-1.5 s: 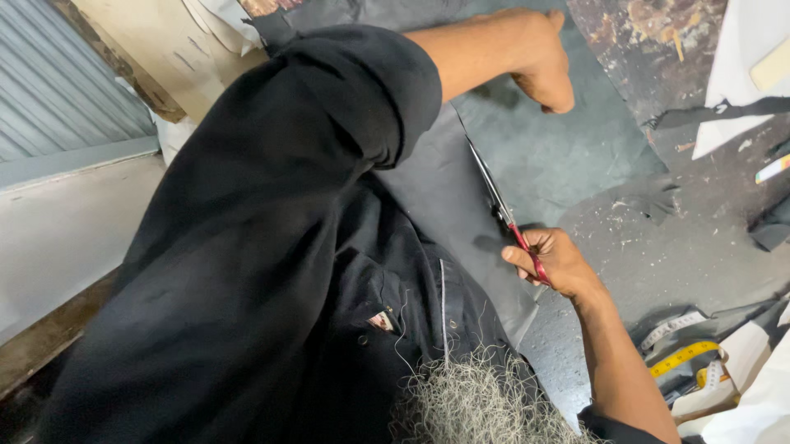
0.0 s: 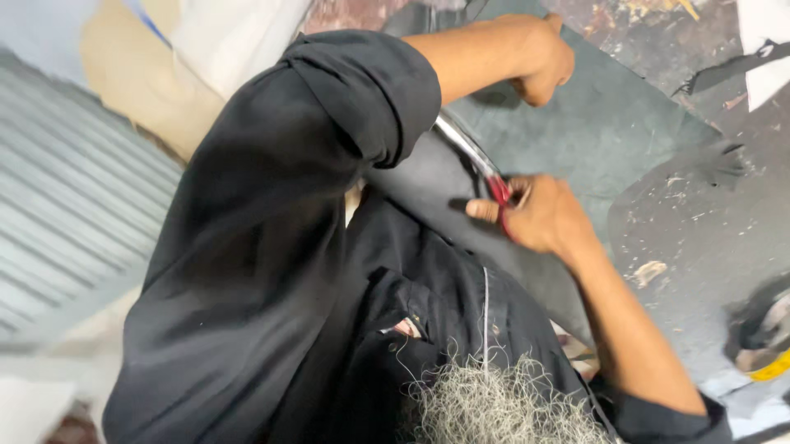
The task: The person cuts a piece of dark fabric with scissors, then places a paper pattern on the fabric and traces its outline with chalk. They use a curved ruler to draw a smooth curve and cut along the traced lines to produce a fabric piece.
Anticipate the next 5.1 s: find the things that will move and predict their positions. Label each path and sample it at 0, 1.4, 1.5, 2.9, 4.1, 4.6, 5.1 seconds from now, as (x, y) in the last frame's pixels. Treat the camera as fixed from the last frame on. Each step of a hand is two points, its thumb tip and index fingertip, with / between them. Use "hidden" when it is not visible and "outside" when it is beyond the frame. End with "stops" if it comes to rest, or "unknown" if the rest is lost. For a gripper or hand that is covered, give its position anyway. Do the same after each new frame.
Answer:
red-handled scissors: (491, 179) (378, 179) (385, 172) (451, 132) (481, 344) (500, 339) (520, 329)
grey-green leather panel: (592, 123) (542, 194) (534, 189) hidden (584, 200) (562, 198) (563, 194)
left hand: (521, 89)/(540, 87) (489, 106)/(532, 116) (482, 108)/(526, 118) unknown
right hand: (468, 210)/(506, 211) (364, 184)/(341, 207) (376, 178)/(347, 197) (427, 125)/(408, 161) (467, 360)/(447, 361) (488, 350)/(466, 362) (504, 332)/(489, 345)

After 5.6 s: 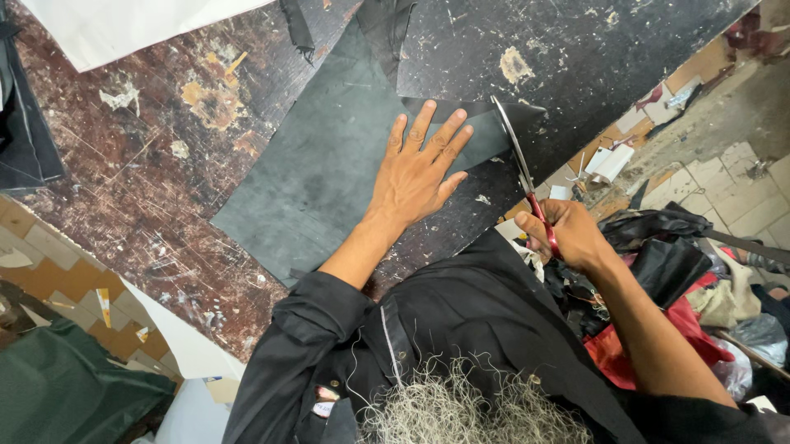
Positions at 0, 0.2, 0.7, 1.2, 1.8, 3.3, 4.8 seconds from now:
red-handled scissors: (530, 191) (535, 189) (572, 190) (501, 184) (516, 193) (494, 167) (413, 244)
grey-green leather panel: (331, 160) (330, 162) (286, 192) (267, 211) (266, 216) (274, 221) (264, 230)
left hand: (461, 179)/(469, 127) (465, 177)/(470, 124) (328, 206)/(287, 185) (408, 240)/(378, 221) (407, 237)/(372, 217) (389, 226)/(383, 223) (353, 247)/(341, 242)
right hand: (518, 217)/(532, 234) (520, 219)/(538, 233) (598, 195)/(609, 222) (528, 179)/(573, 189) (542, 192)/(585, 203) (516, 196)/(543, 191) (403, 253)/(424, 273)

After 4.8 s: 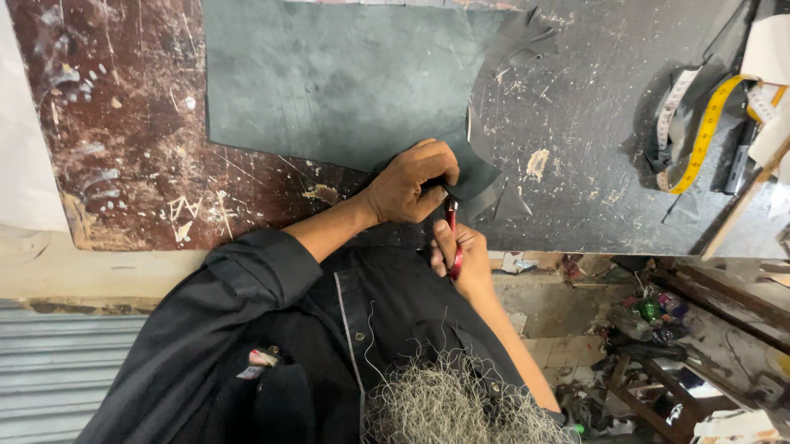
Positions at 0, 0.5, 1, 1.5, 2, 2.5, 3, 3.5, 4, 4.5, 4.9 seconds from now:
red-handled scissors: (453, 220) (448, 196) (457, 158) (464, 135) (476, 100) (489, 88) (525, 101) (594, 89) (590, 75) (590, 75) (627, 121)
grey-green leather panel: (346, 84) (351, 86) (347, 88) (357, 79) (359, 70) (369, 73) (373, 73) (318, 55) (294, 1) outside outside
left hand: (437, 191)/(446, 181) (437, 177)/(443, 164) (421, 167)/(444, 155) (423, 156)/(446, 145) (420, 150)/(438, 142) (421, 152)/(431, 149) (436, 162)/(453, 151) (180, 15)/outside outside unknown
right hand: (441, 221)/(436, 247) (439, 209)/(430, 235) (446, 178)/(434, 207) (456, 164)/(437, 193) (461, 141)/(447, 171) (473, 122)/(462, 158) (511, 133)/(499, 155) (552, 132)/(581, 145) (506, 135)/(528, 145) (514, 166)/(542, 151) (566, 149)/(618, 136)

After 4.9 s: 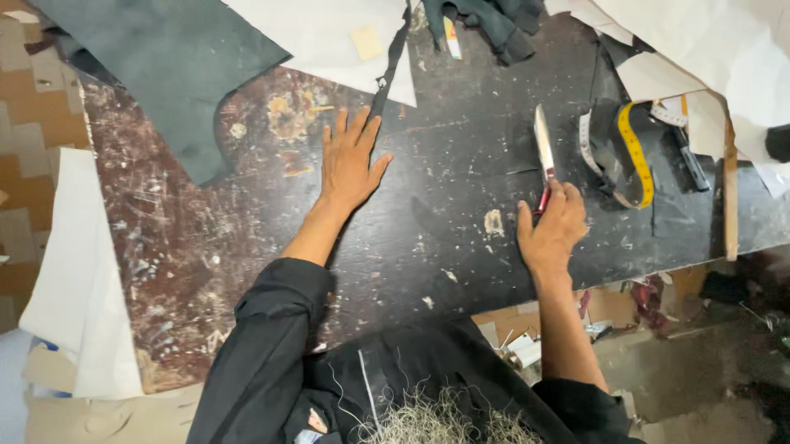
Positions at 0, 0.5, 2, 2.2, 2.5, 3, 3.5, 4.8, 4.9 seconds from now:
red-handled scissors: (547, 166) (565, 139) hidden hidden hidden (568, 146) stops
narrow dark leather strip: (390, 64) (445, 182) hidden hidden hidden hidden hidden hidden hidden
large black leather hide: hidden hidden (298, 318) (287, 327) (302, 381) outside outside (306, 302) (270, 328)
left hand: (391, 159)/(378, 117) (473, 299)/(476, 276) (329, 319)/(323, 322) (321, 324)/(318, 324) (319, 373)/(315, 378) outside outside (187, 335)/(156, 330) (113, 392)/(93, 385)
right hand: (522, 205)/(555, 179) (536, 179)/(553, 151) unknown

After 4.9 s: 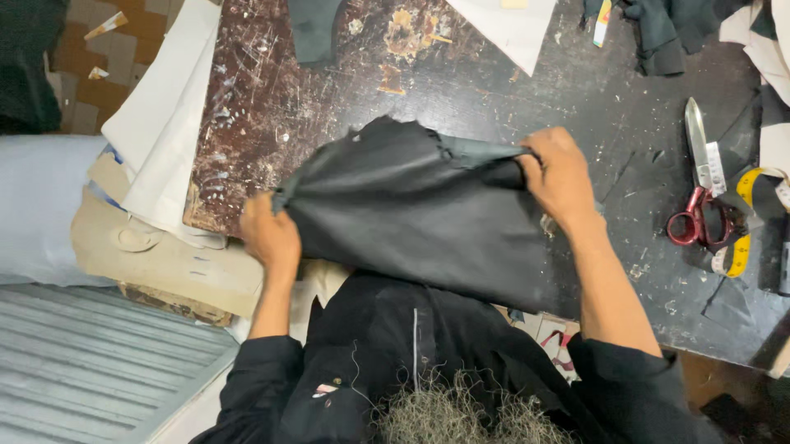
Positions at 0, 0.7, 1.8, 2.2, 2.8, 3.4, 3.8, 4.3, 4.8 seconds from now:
large black leather hide: (420, 210) (476, 158) (462, 137) (469, 131) (482, 127) (479, 229) stops
left hand: (274, 207)/(267, 194) (535, 88)/(542, 28) (300, 92)/(286, 90) (319, 82)/(305, 81) (408, 133)/(391, 79) (473, 199)/(464, 144) (666, 139)/(659, 140) (772, 99)/(752, 109) outside
right hand: (517, 157)/(520, 145) (625, 250)/(617, 246) (637, 164)/(649, 163) (647, 181)/(667, 185) (544, 213)/(584, 182) (654, 258)/(692, 241) outside outside (770, 288)/outside

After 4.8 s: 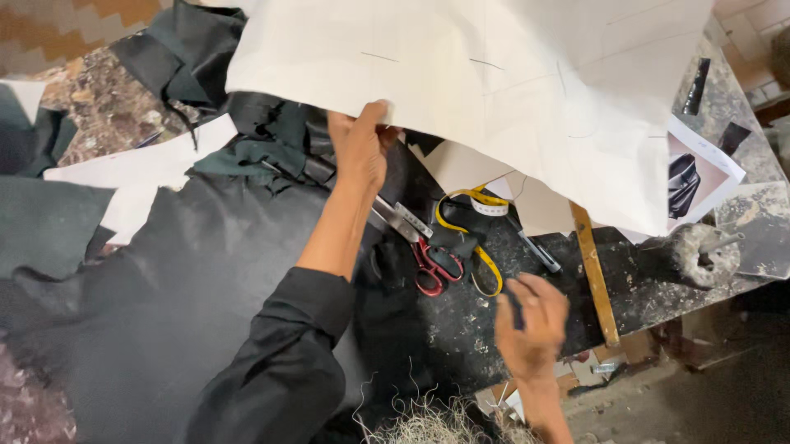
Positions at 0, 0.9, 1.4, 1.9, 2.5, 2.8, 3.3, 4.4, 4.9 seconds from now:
red-handled scissors: (417, 247) (427, 211) (444, 235) (392, 379) (372, 406) (348, 403) (340, 401) (302, 361) (276, 337)
large white paper pattern: (475, 74) (39, 403) (84, 409) (87, 396) (136, 378) (140, 382) (140, 383) (121, 385) (119, 382)
left hand: (380, 106)/(359, 86) (125, 424)/(114, 412) (132, 431)/(141, 426) (152, 434)/(169, 434) (180, 440)/(196, 438) (183, 441)/(197, 440) (181, 442)/(192, 440) (181, 439)/(195, 437) (183, 436)/(197, 434)
right hand: (507, 297)/(519, 282) (411, 258)/(423, 251) (417, 286)/(426, 291) (375, 433)/(389, 442) outside outside outside (253, 415)/(271, 431) (221, 397)/(244, 414)

